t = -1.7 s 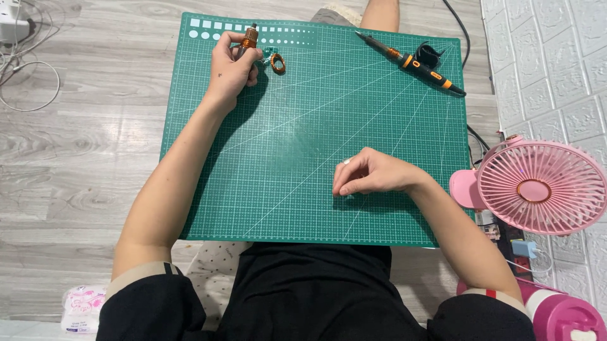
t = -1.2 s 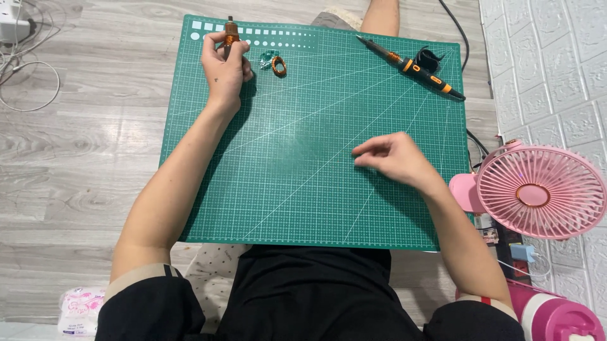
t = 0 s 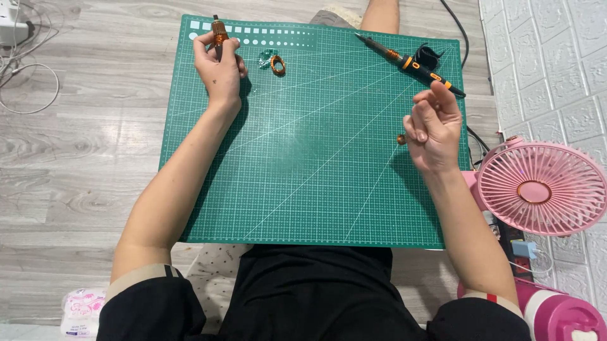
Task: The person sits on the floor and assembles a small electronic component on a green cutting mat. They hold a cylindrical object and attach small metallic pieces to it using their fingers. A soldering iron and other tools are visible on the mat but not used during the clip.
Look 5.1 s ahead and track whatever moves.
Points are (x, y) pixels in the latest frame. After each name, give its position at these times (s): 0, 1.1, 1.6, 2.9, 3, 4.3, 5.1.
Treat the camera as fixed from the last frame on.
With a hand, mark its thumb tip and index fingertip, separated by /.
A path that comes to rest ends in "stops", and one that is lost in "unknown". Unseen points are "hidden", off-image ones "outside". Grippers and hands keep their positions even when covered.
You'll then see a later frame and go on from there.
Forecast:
black and copper cylindrical tool: (219, 38) (217, 38) (217, 38) (190, 25) (190, 26) (328, 120) (325, 117)
left hand: (233, 42)/(220, 36) (230, 41)/(217, 34) (231, 41)/(217, 35) (203, 27)/(191, 23) (204, 28)/(191, 23) (336, 126)/(337, 112) (343, 128)/(336, 107)
right hand: (422, 104)/(435, 85) (385, 119)/(384, 113) (372, 177)/(371, 176) (388, 153)/(387, 152) (379, 169)/(376, 167) (362, 140)/(364, 131) (350, 153)/(349, 133)

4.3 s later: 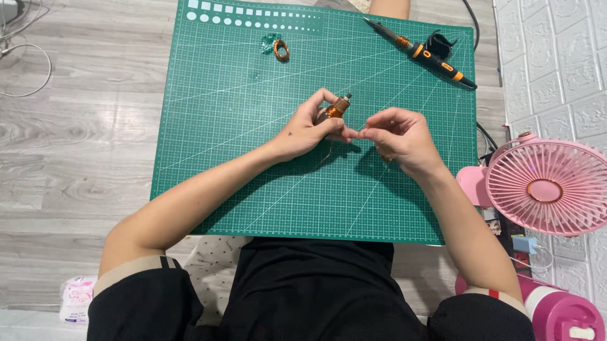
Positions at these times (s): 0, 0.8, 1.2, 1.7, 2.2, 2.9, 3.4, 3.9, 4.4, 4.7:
black and copper cylindrical tool: (333, 112) (329, 108) (330, 109) (328, 107) (322, 103) (324, 105) stops
left hand: (341, 118)/(342, 103) (348, 120)/(342, 98) (349, 122)/(343, 99) (348, 118)/(340, 97) (343, 109)/(328, 89) (343, 113)/(331, 91) (343, 116)/(331, 92) (344, 119)/(335, 94) (337, 114)/(327, 92) (338, 116)/(329, 93)
right hand: (368, 133)/(370, 124) (354, 147)/(354, 125) (358, 139)/(355, 128) (373, 125)/(372, 118) (384, 130)/(374, 112) (396, 111)/(390, 101) (399, 108)/(391, 101) (401, 105)/(391, 100) (409, 105)/(395, 100) (416, 103)/(402, 98)

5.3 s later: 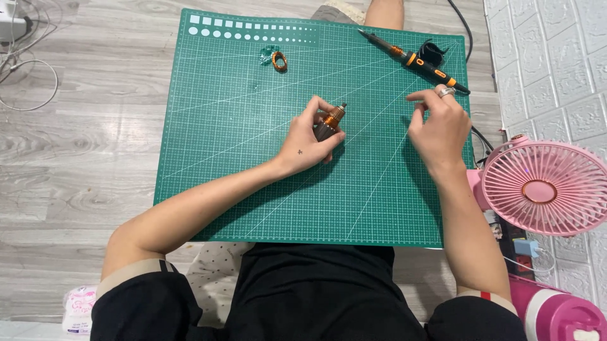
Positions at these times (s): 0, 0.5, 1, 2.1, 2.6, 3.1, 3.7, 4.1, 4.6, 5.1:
black and copper cylindrical tool: (327, 126) (327, 134) (317, 119) (318, 119) (311, 96) (290, 81) (272, 71) (297, 84) (302, 90) (304, 90)
left hand: (339, 134)/(334, 112) (335, 144)/(333, 122) (322, 131)/(321, 108) (315, 130)/(326, 109) (324, 110)/(321, 84) (305, 90)/(293, 69) (287, 74)/(279, 56) (310, 95)/(311, 81) (325, 110)/(316, 88) (327, 110)/(317, 89)
right hand: (425, 107)/(410, 101) (437, 105)/(422, 99) (432, 108)/(417, 103) (442, 111)/(430, 106) (405, 120)/(392, 90) (369, 137)/(352, 120) (373, 139)/(356, 126) (376, 132)/(365, 115) (383, 126)/(369, 118) (384, 123)/(370, 114)

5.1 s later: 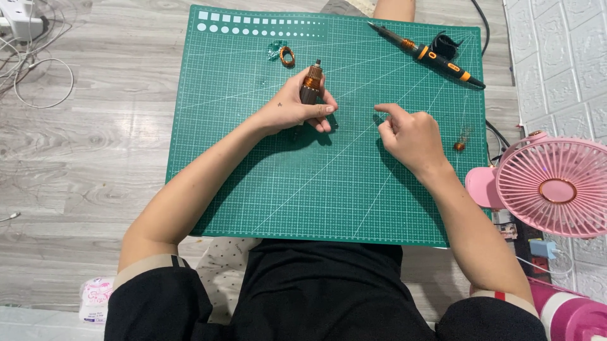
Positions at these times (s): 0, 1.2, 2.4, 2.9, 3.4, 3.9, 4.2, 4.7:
black and copper cylindrical tool: (310, 87) (285, 72) (304, 77) (326, 106) (346, 148) (346, 154) (346, 149) (349, 146)
left hand: (333, 107)/(323, 86) (309, 71)/(295, 62) (312, 74)/(317, 73) (340, 105)/(341, 93) (350, 152)/(361, 139) (349, 162)/(360, 141) (344, 158)/(360, 128) (345, 154)/(357, 129)
right hand: (393, 120)/(378, 111) (402, 127)/(385, 131) (449, 101)/(443, 99) (370, 129)/(359, 103) (362, 138)/(353, 136) (366, 129)/(371, 133) (367, 129)/(376, 133) (373, 125)/(375, 125)

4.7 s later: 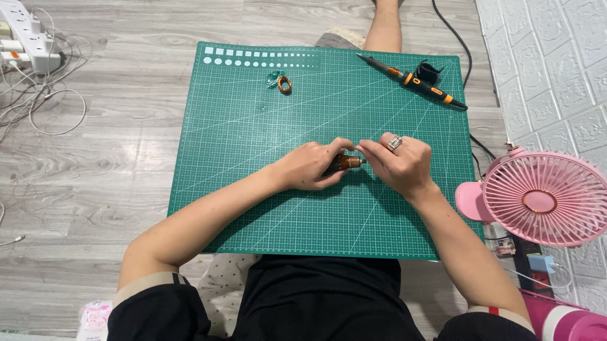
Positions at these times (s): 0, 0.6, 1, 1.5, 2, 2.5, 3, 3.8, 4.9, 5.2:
black and copper cylindrical tool: (342, 162) (341, 164) (338, 163) (338, 164) (341, 169) (339, 165) (335, 166) (338, 161) (330, 133) (333, 137)
left hand: (340, 170)/(350, 146) (345, 171)/(349, 146) (342, 173)/(350, 145) (344, 175)/(347, 154) (344, 177)/(356, 139) (341, 175)/(346, 154) (343, 174)/(343, 158) (346, 167)/(346, 154) (337, 138)/(334, 126) (341, 142)/(338, 129)
right hand: (364, 142)/(365, 142) (361, 139)/(365, 141) (361, 139)/(365, 141) (356, 144)/(360, 146) (360, 142)/(363, 142) (351, 148)/(359, 151) (346, 156)/(355, 159) (349, 150)/(362, 152) (359, 146)/(356, 146) (364, 147)/(356, 147)

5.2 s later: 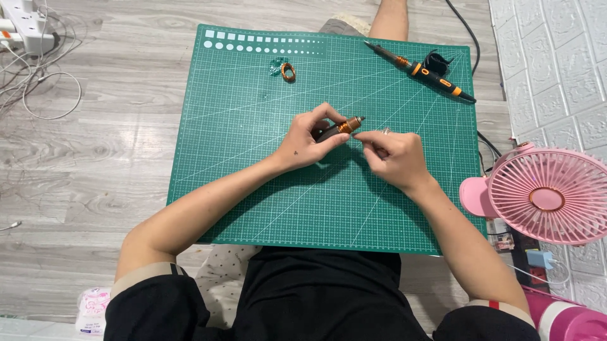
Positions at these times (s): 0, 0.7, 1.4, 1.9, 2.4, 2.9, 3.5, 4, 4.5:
black and copper cylindrical tool: (338, 130) (347, 151) (346, 149) (344, 145) (341, 134) (338, 127) (346, 151) (343, 140) (340, 129)
left hand: (346, 134)/(344, 121) (356, 162)/(355, 146) (348, 161)/(352, 133) (349, 155)/(351, 136) (347, 143)/(348, 127) (348, 137)/(346, 118) (349, 163)/(352, 142) (350, 149)/(352, 132) (350, 139)/(350, 121)
right hand: (369, 141)/(361, 140) (366, 136)/(365, 135) (363, 131)/(371, 136) (361, 131)/(370, 136) (359, 134)/(366, 140) (367, 137)/(360, 136) (363, 129)/(367, 133) (361, 136)/(368, 141) (368, 142)/(360, 144)

